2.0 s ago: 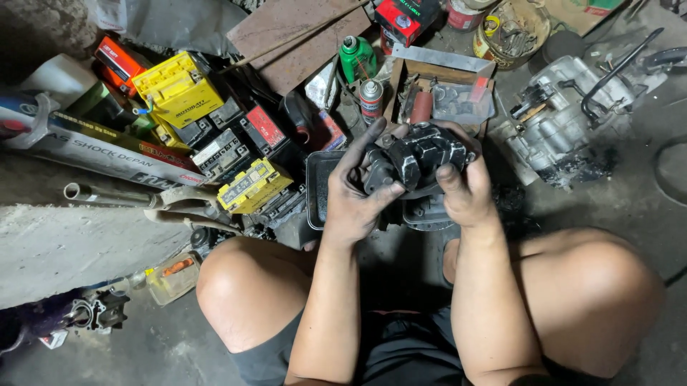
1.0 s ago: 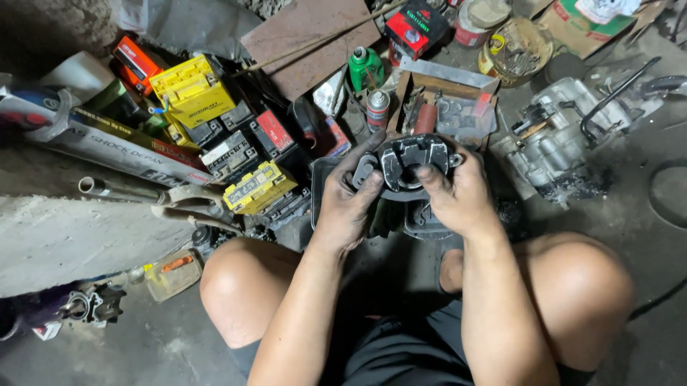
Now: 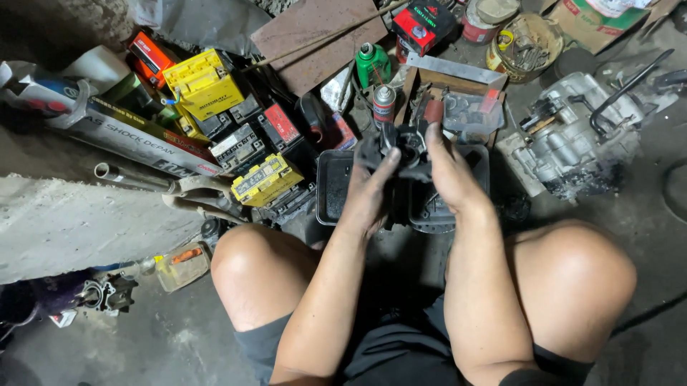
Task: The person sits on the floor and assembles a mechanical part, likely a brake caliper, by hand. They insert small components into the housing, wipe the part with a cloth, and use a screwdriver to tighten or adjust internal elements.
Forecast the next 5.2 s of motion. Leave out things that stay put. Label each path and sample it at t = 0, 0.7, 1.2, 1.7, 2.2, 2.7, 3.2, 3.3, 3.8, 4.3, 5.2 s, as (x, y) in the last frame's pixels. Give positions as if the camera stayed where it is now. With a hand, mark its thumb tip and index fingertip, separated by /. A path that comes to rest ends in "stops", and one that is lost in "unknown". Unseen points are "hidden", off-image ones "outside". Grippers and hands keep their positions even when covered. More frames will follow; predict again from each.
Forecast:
black brake caliper with bracket: (399, 152) (387, 153) (393, 150) (401, 148) (389, 151) (393, 150) (390, 155) (388, 158) (391, 156) (386, 153) (380, 157)
left hand: (396, 150)/(373, 134) (367, 140)/(363, 136) (367, 145)/(363, 139) (361, 142)/(374, 139) (355, 152)/(362, 131) (348, 152)/(356, 126) (356, 146)/(354, 129) (355, 149)/(354, 132) (350, 138)/(375, 130) (342, 137)/(363, 132) (335, 148)/(351, 141)
right hand: (432, 113)/(429, 127) (399, 178)/(404, 111) (408, 155)/(411, 121) (427, 147)/(417, 129) (426, 148)/(427, 134) (427, 146)/(421, 130) (412, 158)/(410, 138) (406, 162)/(401, 142) (442, 163)/(450, 155) (434, 192)/(437, 189) (444, 141)/(445, 131)

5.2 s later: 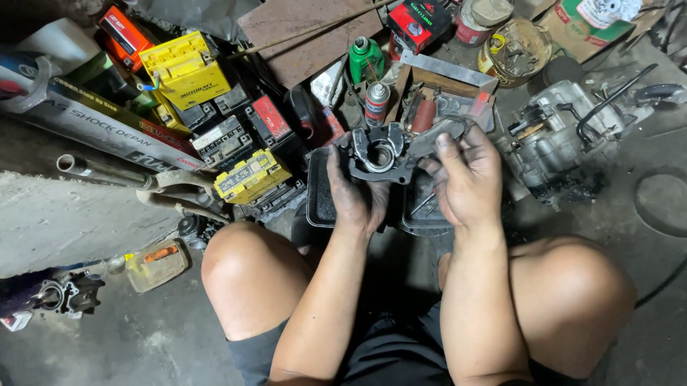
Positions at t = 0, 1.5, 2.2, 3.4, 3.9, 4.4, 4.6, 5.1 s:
black brake caliper with bracket: (378, 154) (384, 158) (385, 156) (391, 160) stops
dark gray brake pad: (435, 139) (426, 158) (405, 177) (402, 162) (403, 163) (400, 165) stops
left hand: (331, 143)/(348, 136) (339, 146)/(352, 139) (338, 151)/(350, 140) (395, 176)/(358, 137) (395, 170)/(362, 126) stops
right hand: (445, 141)/(446, 131) (432, 148)/(424, 135) (420, 159)/(419, 133) (431, 151)/(435, 144) (436, 154)/(437, 144) (434, 156)/(437, 149) (432, 156)/(433, 148) (425, 164)/(430, 149)

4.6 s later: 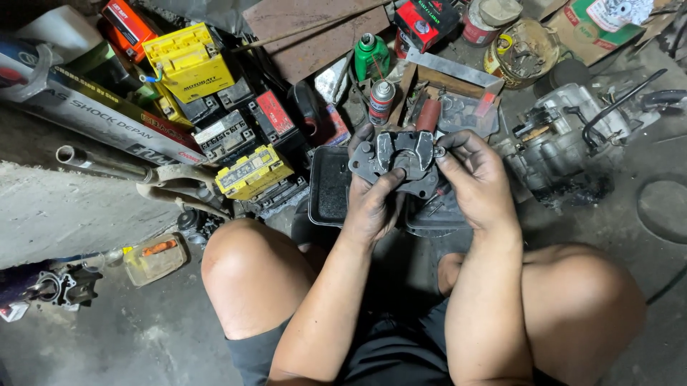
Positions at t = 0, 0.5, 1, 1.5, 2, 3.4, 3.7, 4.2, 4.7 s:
black brake caliper with bracket: (396, 160) (395, 160) (386, 154) (393, 154) (392, 155) (385, 158) (382, 158) (380, 158) (384, 153)
dark gray brake pad: (406, 163) (404, 162) (390, 155) (397, 152) (397, 154) (391, 155) (389, 155) (388, 155) hidden
dark gray brake pad: hidden hidden hidden hidden hidden hidden (458, 155) (454, 127) (406, 164)
left hand: (401, 171)/(366, 126) (403, 168)/(368, 127) (393, 160)/(363, 130) (402, 157)/(372, 132) (401, 160)/(370, 130) (390, 161)/(362, 136) (389, 160)/(358, 136) (391, 157)/(358, 134) (400, 163)/(360, 139)
right hand: (440, 155)/(441, 147) (432, 163)/(437, 147) (441, 154)/(440, 144) (438, 178)/(450, 170) (428, 178)/(446, 166) (435, 186)/(436, 164) (443, 153)/(454, 156) (467, 140)/(472, 131) (401, 159)/(396, 152)

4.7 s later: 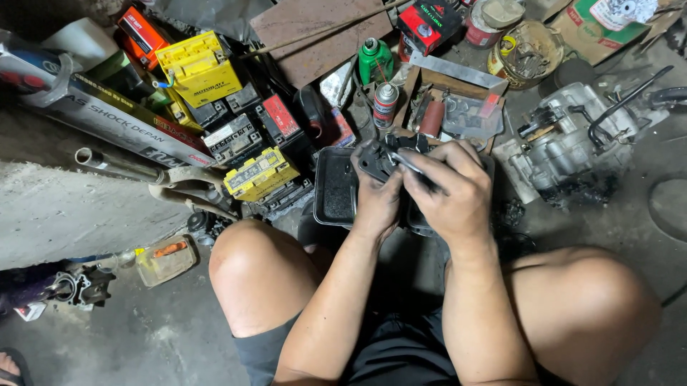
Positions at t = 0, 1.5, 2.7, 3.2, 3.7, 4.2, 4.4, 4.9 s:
dark gray brake pad: (409, 165) (398, 177) (389, 176) (392, 162) stops
left hand: (405, 166)/(365, 143) (396, 183)/(363, 138) (361, 160)/(360, 139) (356, 155)/(355, 138) (379, 163)/(361, 133) (397, 163)/(364, 135) stops
right hand: (404, 161)/(399, 154) (388, 186)/(387, 168) (387, 194)/(385, 172) (403, 175)/(428, 151) (412, 178)/(425, 149) (424, 160)/(428, 146) (425, 162)/(426, 147) (428, 164)/(429, 150)

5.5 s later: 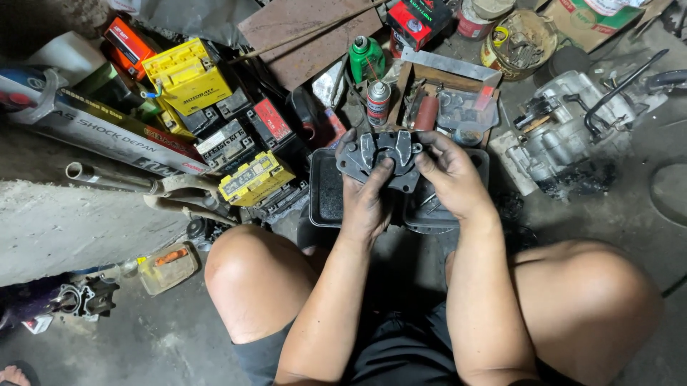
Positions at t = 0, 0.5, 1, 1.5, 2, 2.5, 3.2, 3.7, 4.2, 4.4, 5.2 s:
black brake caliper with bracket: (380, 160) (379, 159) (378, 157) (386, 161) (385, 159) (384, 155) (387, 156) (392, 157) (392, 155) (395, 153) (364, 156)
dark gray brake pad: (385, 160) (383, 159) (380, 157) (393, 161) (390, 159) (387, 153) (391, 155) (395, 156) (396, 154) (396, 153) (363, 156)
small metal retaining pin: hidden hidden hidden hidden hidden hidden hidden hidden hidden (472, 166) (420, 159)
left hand: (389, 162)/(352, 135) (387, 161)/(353, 136) (386, 157)/(369, 137) (398, 162)/(362, 136) (394, 162)/(362, 137) (391, 154)/(361, 139) (396, 159)/(372, 142) (400, 157)/(382, 142) (401, 155)/(387, 142) (404, 150)/(389, 138) (365, 155)/(362, 144)
right hand: (417, 158)/(414, 141) (429, 146)/(419, 138) (417, 163)/(415, 163) (418, 152)/(420, 170) (433, 151)/(437, 146) (465, 186)/(472, 183) (442, 204)/(443, 202) (442, 200)/(454, 197) (470, 191)/(470, 192) (462, 160)/(460, 158) (415, 164)/(417, 159)

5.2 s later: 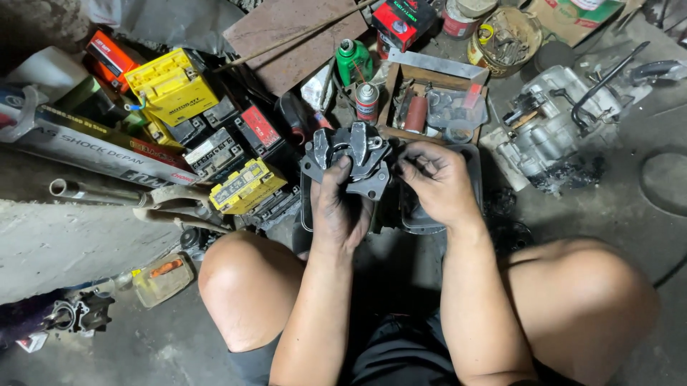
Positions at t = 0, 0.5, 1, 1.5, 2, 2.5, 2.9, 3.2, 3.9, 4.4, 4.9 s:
black brake caliper with bracket: (346, 159) (338, 160) (346, 162) (354, 166) (355, 165) (354, 167) (360, 168) (360, 170) (361, 173) (360, 173) (358, 163)
dark gray brake pad: (345, 159) (338, 160) (345, 161) (355, 166) (357, 165) (359, 168) (367, 169) (368, 171) (365, 174) (360, 172) (352, 163)
left hand: (347, 158)/(343, 147) (339, 160)/(335, 148) (350, 162)/(341, 147) (364, 164)/(346, 149) (367, 166)/(348, 150) (370, 170)/(336, 138) (389, 173)/(342, 131) (376, 174)/(338, 133) (378, 177)/(342, 136) (366, 174)/(352, 147) (355, 161)/(358, 152)
right hand: (400, 164)/(402, 159) (395, 160)/(397, 155) (398, 159)/(401, 154) (400, 161)/(405, 151) (401, 160)/(405, 142) (402, 167)/(406, 141) (404, 171)/(409, 145) (409, 170)/(408, 154) (407, 172)/(411, 163) (407, 170)/(414, 156) (393, 168)/(404, 162)

